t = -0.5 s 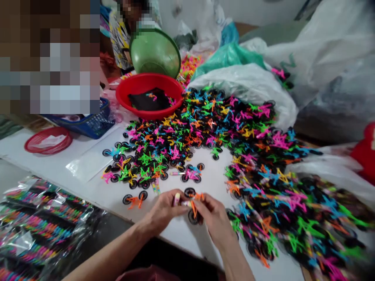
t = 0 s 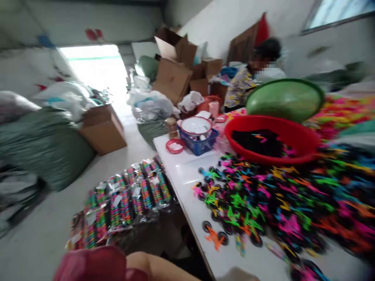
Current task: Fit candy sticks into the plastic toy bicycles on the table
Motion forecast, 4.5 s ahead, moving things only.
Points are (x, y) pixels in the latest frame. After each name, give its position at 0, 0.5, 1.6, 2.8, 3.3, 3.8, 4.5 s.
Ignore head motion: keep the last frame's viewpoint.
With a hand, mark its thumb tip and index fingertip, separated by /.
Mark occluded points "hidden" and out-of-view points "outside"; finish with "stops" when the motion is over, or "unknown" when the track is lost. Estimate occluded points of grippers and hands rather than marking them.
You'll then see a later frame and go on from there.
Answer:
pink toy bicycle: (306, 273) (306, 273) (306, 273) hidden hidden hidden outside
small bunch of candy sticks: hidden hidden (239, 255) hidden hidden hidden (291, 253)

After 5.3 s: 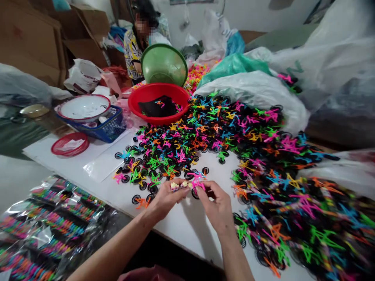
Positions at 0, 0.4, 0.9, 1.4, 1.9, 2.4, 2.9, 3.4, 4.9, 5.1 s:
pink toy bicycle: (197, 184) (194, 191) (197, 195) (245, 185) hidden hidden hidden hidden hidden hidden
blue toy bicycle: (200, 173) (200, 173) (200, 173) (200, 173) (198, 190) (185, 196) (193, 191) (189, 203) hidden hidden
green toy bicycle: (222, 156) (222, 156) (222, 156) (222, 156) (222, 156) (222, 156) (222, 156) (222, 156) (197, 192) (194, 198)
small bunch of candy sticks: (178, 186) (175, 190) (177, 192) (181, 189) (173, 183) (170, 185) (175, 186) (172, 196) (183, 189) (179, 191)
left hand: (190, 188)/(189, 190) (190, 193)/(187, 191) (191, 196)/(190, 195) (190, 192)/(191, 187) (181, 185)/(183, 183) (180, 187)/(178, 182) (183, 187)/(185, 185) (188, 200)/(187, 204) (191, 186)/(194, 186) (190, 193)/(190, 192)
right hand: (198, 186)/(197, 186) (196, 188)/(194, 192) (199, 191)/(199, 198) (245, 190)/(243, 191) (207, 192)/(196, 188) (187, 191)/(188, 190) (196, 189)/(197, 194) (193, 197)/(193, 202) (199, 191)/(199, 196) (196, 194)/(197, 199)

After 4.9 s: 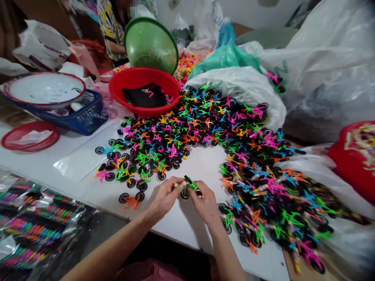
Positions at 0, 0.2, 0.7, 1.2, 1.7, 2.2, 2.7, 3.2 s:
green toy bicycle: (190, 187) (189, 195) (189, 202) hidden hidden hidden hidden hidden
green toy bicycle: hidden hidden hidden hidden (173, 184) (183, 179) (189, 173) (195, 186)
orange toy bicycle: hidden hidden hidden hidden (165, 189) (177, 192) (187, 205) (187, 205)
small bunch of candy sticks: (176, 185) (172, 188) (174, 201) (147, 191) (139, 179) (158, 176) (183, 172) (187, 185)
left hand: (185, 182)/(187, 181) (184, 189)/(184, 188) (188, 201)/(186, 203) (158, 194)/(159, 188) (147, 180)/(148, 177) unknown
right hand: (193, 186)/(192, 191) (190, 190)/(191, 195) (188, 196)/(191, 203) (211, 177)/(210, 166) (177, 190)/(173, 180) (186, 182)/(182, 187) (196, 175)/(198, 181) (198, 185)/(198, 189)

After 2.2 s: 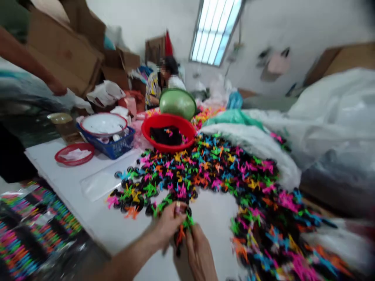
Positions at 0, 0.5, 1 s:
green toy bicycle: (188, 220) (196, 214) (200, 231)
orange toy bicycle: (180, 235) (191, 251) (191, 251)
small bunch of candy sticks: (165, 211) (189, 212) (193, 228)
right hand: (191, 225)/(186, 231) (202, 218)/(203, 226) (203, 231)/(203, 236)

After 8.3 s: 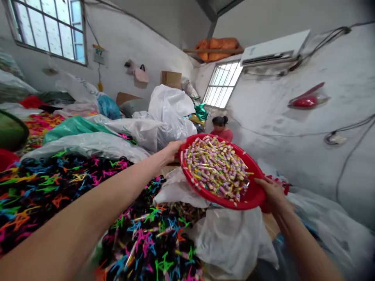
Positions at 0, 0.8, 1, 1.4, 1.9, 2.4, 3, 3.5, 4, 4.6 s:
red basin of candy sticks: (221, 172) hidden hidden hidden hidden hidden hidden hidden outside outside

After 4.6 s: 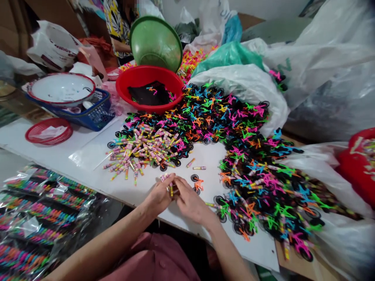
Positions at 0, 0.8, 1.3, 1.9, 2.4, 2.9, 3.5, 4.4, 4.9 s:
orange toy bicycle: (197, 184) (197, 184) (197, 186) (188, 192) (187, 198) hidden hidden hidden hidden
pink toy bicycle: hidden hidden hidden hidden hidden hidden (206, 156) (189, 182) (215, 181)
bunch of wrapped candy sticks: (172, 187) (173, 183) (161, 182) (171, 187) (172, 197) (180, 203) (170, 172) (172, 179) (188, 183)
left hand: (174, 176)/(176, 177) (179, 191)/(181, 181) (171, 188)/(171, 184) (184, 195)/(180, 190) (186, 202)/(182, 200) (174, 201)/(186, 200) (179, 172)/(177, 171) (186, 183)/(183, 182) (195, 185)/(193, 184)
right hand: (178, 195)/(169, 178) (168, 202)/(173, 173) (193, 183)/(197, 179) (191, 187)/(190, 193) (189, 194)/(191, 202) (269, 158)/(269, 155) (205, 162)/(208, 154) (191, 176)/(193, 184) (224, 180)/(221, 184)

